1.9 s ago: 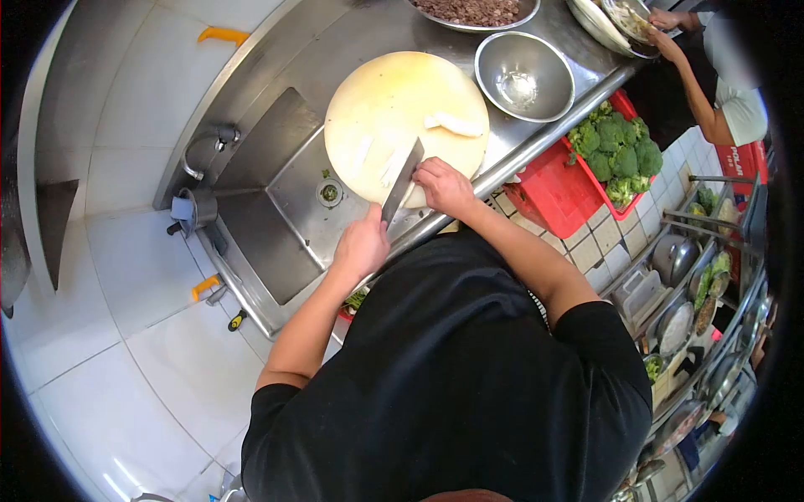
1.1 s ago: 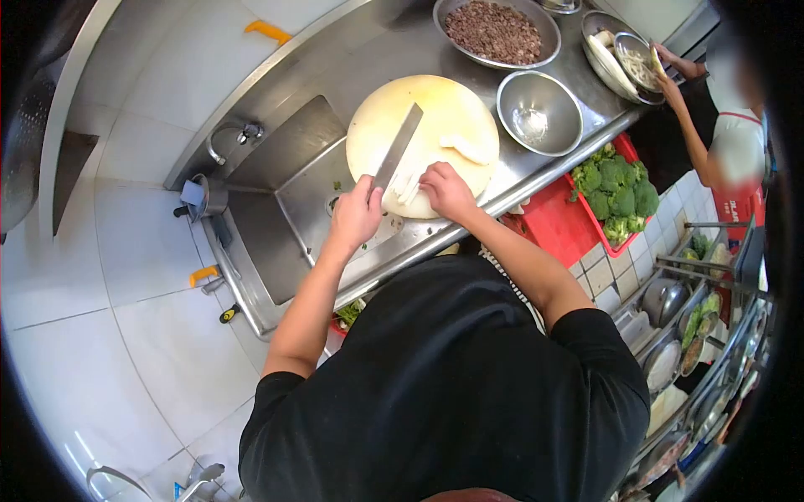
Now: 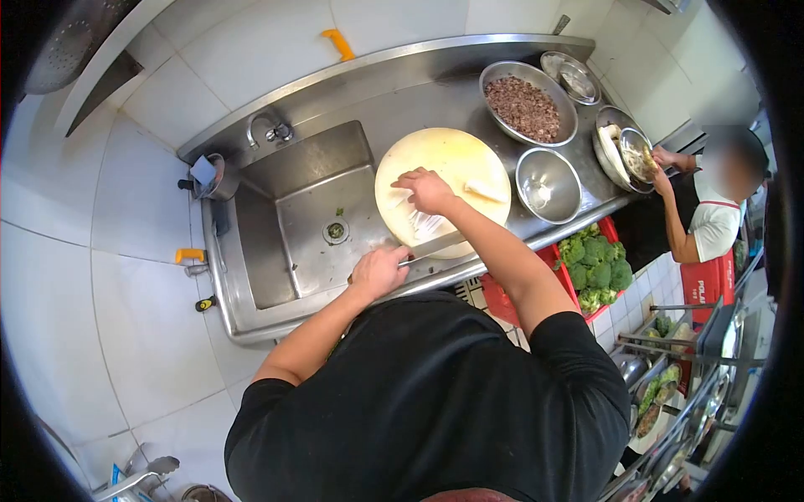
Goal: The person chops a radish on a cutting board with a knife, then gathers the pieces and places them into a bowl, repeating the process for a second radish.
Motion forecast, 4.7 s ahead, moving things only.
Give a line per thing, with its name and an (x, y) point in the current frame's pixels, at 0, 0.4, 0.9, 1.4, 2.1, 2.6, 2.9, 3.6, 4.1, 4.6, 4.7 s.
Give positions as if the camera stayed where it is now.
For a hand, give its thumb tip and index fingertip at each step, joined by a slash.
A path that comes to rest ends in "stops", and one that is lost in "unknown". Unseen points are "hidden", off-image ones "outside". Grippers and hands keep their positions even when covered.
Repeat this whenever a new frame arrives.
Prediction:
steel cleaver with wooden handle: (435, 245) (428, 236) (430, 224) (439, 228) (441, 231) (439, 217) (429, 240) (363, 214) (390, 198) (398, 197) (399, 196)
white radish slices: (421, 216) (423, 200) (447, 235) (444, 231) (442, 225) (440, 206) (432, 222) (426, 226) (434, 220) (438, 222) (436, 216)
left hand: (405, 269)/(407, 256) (402, 256)/(401, 246) (405, 255)/(402, 245) (413, 254)/(407, 249) (420, 260)/(413, 252) (399, 255)/(410, 230) (394, 268)/(411, 243) (336, 240)/(337, 228) (373, 223)/(368, 220) (383, 227)/(376, 222) (384, 229)/(377, 222)
right hand: (413, 199)/(398, 190) (418, 182)/(421, 157) (456, 235)/(455, 227) (452, 232)/(450, 229) (457, 235)/(452, 232) (488, 209)/(490, 205) (438, 223)/(434, 217) (431, 246)/(414, 209) (434, 211)/(447, 202) (432, 238)/(446, 211) (428, 226)/(444, 207)

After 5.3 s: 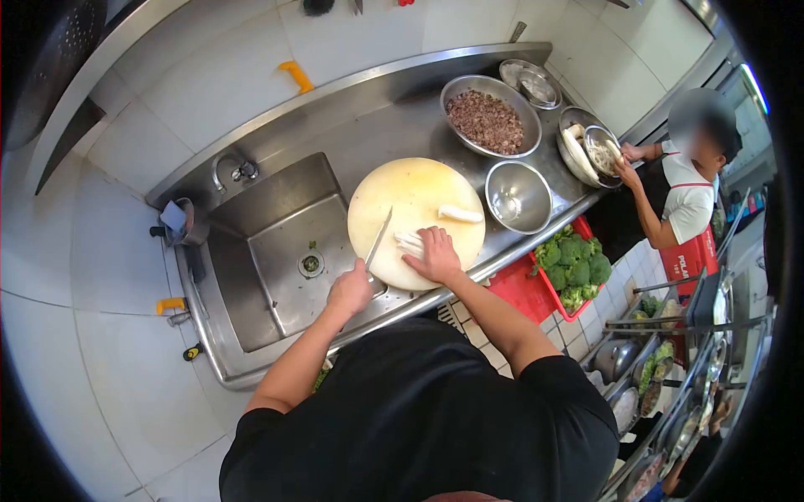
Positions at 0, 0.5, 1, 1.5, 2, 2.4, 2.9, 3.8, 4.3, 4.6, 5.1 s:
steel cleaver with wooden handle: (378, 240) (396, 235) (389, 244) (398, 242) (399, 247) (402, 244) (401, 256) (405, 251) (413, 245) stops
white radish slices: (412, 243) (414, 246) (408, 249) (411, 247) (414, 248) (414, 250) (416, 250) (422, 251) stops
left hand: (366, 281)/(360, 268) (377, 278)/(373, 268) (382, 284)/(374, 278) (388, 284)/(383, 279) (388, 283)/(381, 279) (390, 283)/(382, 279) (390, 291)/(382, 284) (395, 287)/(387, 282) (402, 285)/(394, 278) stops
right hand: (407, 257)/(420, 231) (415, 259)/(423, 232) (411, 263)/(411, 236) (413, 262)/(414, 237) (416, 259)/(416, 236) (417, 255)/(415, 245) (418, 254)/(416, 244) (422, 250)/(421, 244) (424, 254)/(423, 249) stops

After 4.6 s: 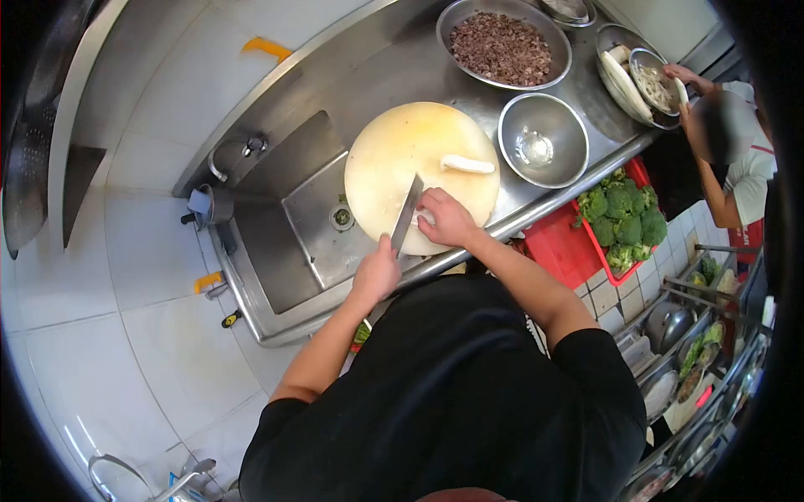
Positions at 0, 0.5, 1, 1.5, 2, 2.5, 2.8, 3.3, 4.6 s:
steel cleaver with wooden handle: (407, 212) (406, 217) (411, 213) (417, 204) (419, 215) (429, 220) (430, 225) (441, 215) (389, 243)
left hand: (395, 256)/(386, 250) (392, 258)/(383, 253) (397, 255)/(390, 248) (405, 245)/(396, 237) (405, 255)/(397, 249) (417, 259)/(408, 254) (416, 267)/(406, 262) (431, 253)/(420, 249) (348, 271)/(340, 258)
right hand: (423, 222)/(421, 211) (426, 221)/(424, 211) (428, 219)/(427, 211) (431, 218)/(429, 212) (436, 218)/(434, 212) (445, 221)/(442, 216) (450, 220)/(449, 215) (456, 223)/(455, 220) (428, 197)/(424, 188)

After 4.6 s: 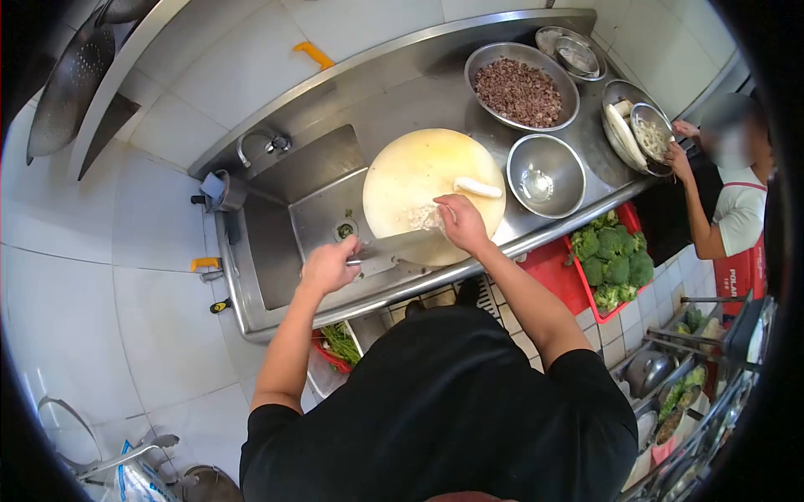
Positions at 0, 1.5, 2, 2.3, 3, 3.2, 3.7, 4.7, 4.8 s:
steel cleaver with wooden handle: (400, 245) (529, 177) (528, 171) (498, 159) (360, 216) (377, 217) (356, 235) (521, 175) (518, 161)
white radish slices: (425, 218) (537, 160) (544, 181) stops
left hand: (357, 265)/(352, 251) (527, 204)/(526, 196) (523, 198)/(522, 191) (483, 194)/(482, 191) (351, 252)/(347, 251) (368, 258)/(365, 246) (344, 257)/(349, 256) (503, 204)/(498, 208) (495, 192)/(491, 197)
right hand: (441, 209)/(438, 202) (530, 153)/(559, 151) (543, 149)/(558, 143) (556, 160)/(561, 148) (476, 210)/(485, 188) (451, 226)/(473, 199) (416, 223)/(414, 208) (524, 157)/(551, 150) (541, 165)/(554, 163)

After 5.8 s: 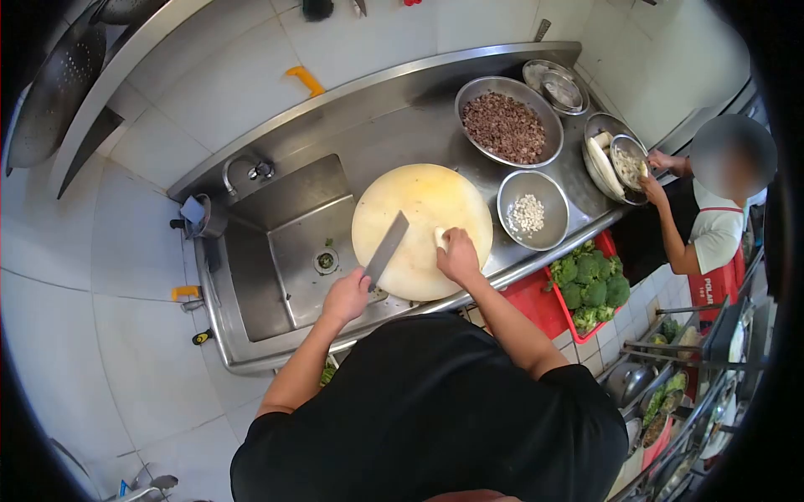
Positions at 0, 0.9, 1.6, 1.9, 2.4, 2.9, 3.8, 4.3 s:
steel cleaver with wooden handle: (386, 250) (348, 246) (367, 256) (387, 254) (402, 263) (405, 261) (420, 247) (407, 266)
peeled white radish chunk: (443, 241) (443, 261) (426, 234) (427, 248) (425, 255) (419, 261) (421, 260) (413, 261)
left hand: (367, 279)/(362, 278) (337, 272)/(332, 266) (356, 286)/(351, 284) (372, 285)/(368, 282) (381, 293)/(376, 289) (386, 289)/(381, 286) (398, 279)/(394, 273) (389, 298)/(381, 292)
right hand: (442, 250)/(445, 239) (449, 272)/(448, 255) (421, 246)/(423, 222) (429, 254)/(439, 227) (424, 271)/(426, 256) (425, 264)/(424, 257) stops

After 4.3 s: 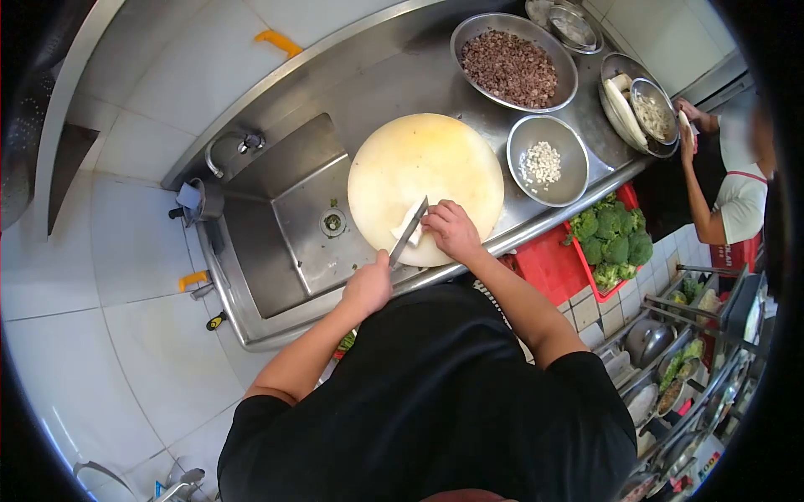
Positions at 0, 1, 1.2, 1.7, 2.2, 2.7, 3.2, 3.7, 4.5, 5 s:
steel cleaver with wooden handle: (408, 231) (413, 216) (412, 216) (408, 217) (409, 219) (409, 221) (403, 209) (419, 221) (423, 236) (436, 228)
peeled white radish chunk: (415, 226) (412, 221) (411, 221) (412, 224) (414, 225) (413, 224) (429, 239) (426, 233) (433, 236) (440, 235)
left hand: (391, 269)/(382, 262) (392, 257)/(386, 248) (389, 261)/(384, 249) (389, 255)/(381, 250) (391, 257)/(384, 249) (394, 257)/(383, 250) (387, 237)/(379, 233) (397, 254)/(391, 247) (399, 269)/(391, 264) (415, 261)/(407, 257)
right hand: (429, 228)/(424, 221) (426, 222)/(421, 216) (427, 219)/(423, 214) (429, 219)/(424, 214) (430, 219)/(423, 215) (429, 220)/(422, 216) (445, 237)/(436, 229) (443, 227)/(439, 222) (454, 226)/(450, 223) (456, 227)/(450, 223)

